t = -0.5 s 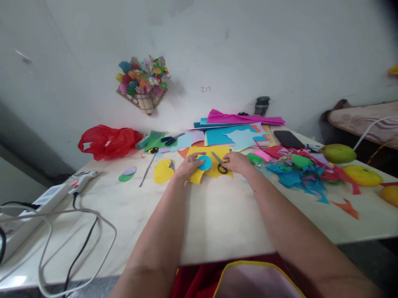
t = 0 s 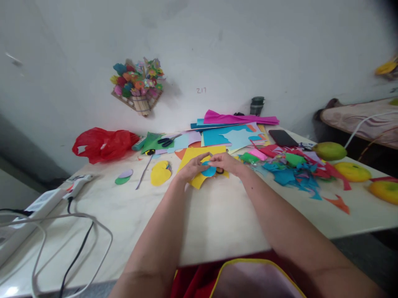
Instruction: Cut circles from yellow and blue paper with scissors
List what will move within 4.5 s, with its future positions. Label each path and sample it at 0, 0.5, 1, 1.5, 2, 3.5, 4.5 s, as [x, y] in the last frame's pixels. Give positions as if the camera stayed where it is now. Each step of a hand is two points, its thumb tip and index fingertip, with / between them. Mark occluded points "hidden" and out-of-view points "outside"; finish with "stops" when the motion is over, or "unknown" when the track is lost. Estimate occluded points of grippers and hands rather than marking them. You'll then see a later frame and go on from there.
black-handled scissors: [219, 170] [219, 170] [219, 170] hidden hidden [217, 160] [212, 159]
blue paper circle: [209, 170] [209, 167] [213, 152] [207, 154] [204, 155] [194, 155] [191, 156]
jagged yellow paper piece: [200, 178] [200, 176] [199, 154] [192, 159] [191, 158] [185, 154] [181, 154]
right hand: [207, 164]/[211, 167] [207, 161]/[212, 164] [215, 147]/[217, 153] [211, 152]/[213, 156] [208, 152]/[208, 156] [222, 165]/[220, 163] [204, 161]/[210, 163]

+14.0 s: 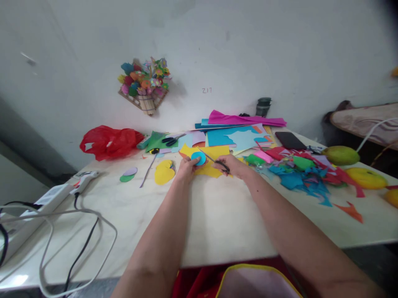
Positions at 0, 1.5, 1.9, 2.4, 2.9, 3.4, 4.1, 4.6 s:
black-handled scissors: [216, 162] [222, 152] [219, 153] [219, 154] [220, 154] [220, 152] [217, 159] [216, 161]
blue paper circle: [198, 158] [207, 159] [212, 164] [211, 164] [209, 162] [208, 160] [201, 157] [201, 159]
jagged yellow paper piece: [188, 152] [195, 154] [199, 154] [199, 154] [198, 153] [197, 152] [193, 150] [193, 149]
left hand: [203, 157]/[200, 157] [212, 159]/[205, 163] [216, 163]/[210, 166] [215, 164]/[209, 165] unknown
right hand: [208, 167]/[217, 168] [211, 157]/[217, 152] [213, 160]/[214, 151] [213, 161]/[214, 151] [212, 160]/[216, 151] [212, 157]/[216, 149] [209, 163]/[215, 165] [208, 165]/[215, 169]

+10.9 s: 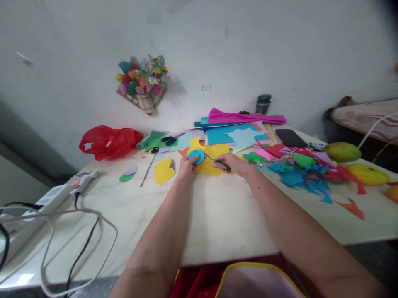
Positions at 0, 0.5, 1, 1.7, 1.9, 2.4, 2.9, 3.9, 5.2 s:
jagged yellow paper piece: [195, 146] [195, 145] [197, 146] [197, 145] [198, 146] [201, 146] [201, 146] [203, 147] [205, 149]
left hand: [201, 155]/[199, 154] [201, 154]/[199, 153] [202, 155]/[201, 154] [200, 154]/[199, 153] [201, 155]/[199, 153] [203, 156]/[202, 155] [202, 157]/[201, 155] [204, 157]/[201, 160] [203, 160]/[200, 162]

